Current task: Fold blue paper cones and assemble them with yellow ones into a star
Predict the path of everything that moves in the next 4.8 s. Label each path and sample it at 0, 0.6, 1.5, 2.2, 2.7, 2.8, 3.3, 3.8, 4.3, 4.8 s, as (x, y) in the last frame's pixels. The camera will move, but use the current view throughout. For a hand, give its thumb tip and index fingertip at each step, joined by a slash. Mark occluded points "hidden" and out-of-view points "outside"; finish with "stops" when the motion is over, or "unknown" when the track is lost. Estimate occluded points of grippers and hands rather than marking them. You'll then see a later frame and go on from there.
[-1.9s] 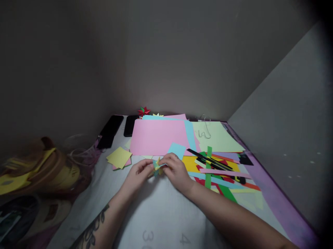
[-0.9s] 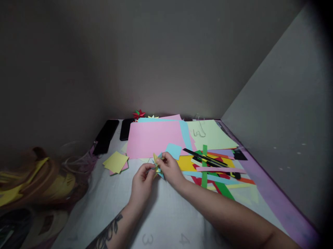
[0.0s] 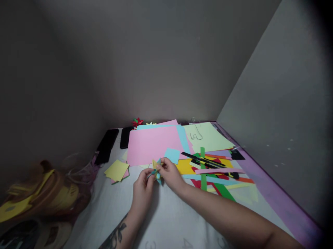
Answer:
left hand: (154, 174)/(153, 171) (155, 174)/(154, 172) (152, 171)/(145, 169) (154, 177)/(154, 171) (149, 171)/(145, 165) (149, 171)/(145, 166) (150, 171)/(146, 169) (153, 174)/(147, 169) (151, 171)/(148, 173) (152, 171)/(147, 168)
right hand: (157, 165)/(160, 167) (157, 165)/(160, 167) (157, 167)/(158, 162) (158, 169)/(158, 163) (155, 172)/(157, 165) (156, 171)/(158, 165) (154, 174)/(156, 165) (156, 171)/(157, 164) stops

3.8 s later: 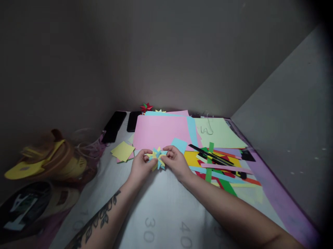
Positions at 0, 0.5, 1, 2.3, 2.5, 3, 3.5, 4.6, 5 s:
right hand: (161, 157)/(163, 150) (162, 157)/(163, 150) (162, 155)/(165, 150) (167, 159)/(163, 162) (169, 154)/(164, 149) (160, 159)/(163, 150) (168, 158)/(161, 152) (160, 158)/(159, 159) (164, 159)/(164, 156)

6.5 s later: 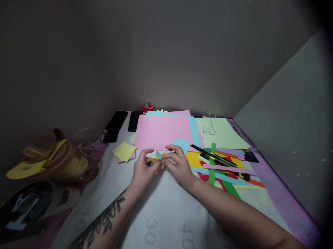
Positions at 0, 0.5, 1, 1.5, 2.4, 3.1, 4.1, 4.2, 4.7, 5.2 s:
left hand: (160, 162)/(153, 152) (160, 165)/(156, 155) (164, 165)/(158, 155) (161, 161)/(154, 152) (158, 163)/(159, 157) stops
right hand: (165, 158)/(162, 159) (164, 161)/(163, 164) (164, 158)/(166, 148) (165, 160)/(166, 147) (166, 162)/(164, 163) (166, 160)/(167, 160) stops

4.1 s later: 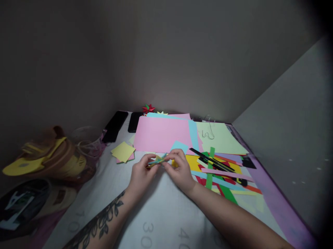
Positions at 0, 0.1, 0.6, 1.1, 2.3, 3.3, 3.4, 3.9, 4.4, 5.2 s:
right hand: (165, 162)/(165, 161) (165, 163)/(164, 162) (166, 162)/(165, 165) (166, 162)/(166, 163) (164, 162)/(168, 151) (165, 162)/(167, 156) (166, 162)/(167, 160) (166, 164)/(165, 161) (165, 164)/(164, 163) (163, 165)/(159, 164)

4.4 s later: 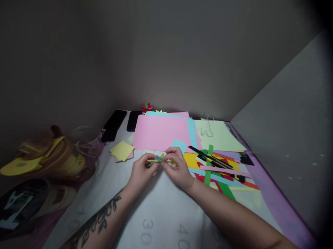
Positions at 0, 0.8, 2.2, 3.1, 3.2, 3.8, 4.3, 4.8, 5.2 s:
left hand: (158, 163)/(156, 160) (156, 163)/(156, 160) (158, 165)/(157, 159) (152, 167)/(157, 171) (152, 167)/(157, 171) (160, 164)/(161, 163) (151, 164)/(156, 167) (151, 165)/(158, 167) (152, 166)/(162, 168)
right hand: (164, 162)/(163, 161) (162, 163)/(158, 163) (163, 162)/(161, 165) (166, 165)/(163, 162) (166, 165)/(164, 165) (165, 160)/(166, 153) (171, 163)/(168, 167) stops

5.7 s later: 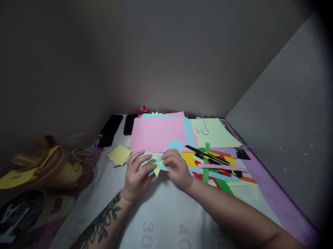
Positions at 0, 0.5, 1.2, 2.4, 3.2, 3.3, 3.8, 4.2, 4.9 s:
left hand: (152, 169)/(156, 167) (157, 165)/(155, 161) (157, 167)/(154, 166) (156, 166)/(154, 164) (161, 167)/(154, 162) (159, 165)/(152, 161) (157, 165)/(151, 157) (155, 166)/(153, 161) (155, 166)/(153, 159)
right hand: (165, 163)/(163, 166) (161, 161)/(161, 159) (161, 164)/(159, 165) (159, 163)/(158, 164) (160, 161)/(164, 152) (161, 160)/(164, 150) (162, 159)/(164, 151) (162, 165)/(161, 164) (161, 164)/(157, 165)

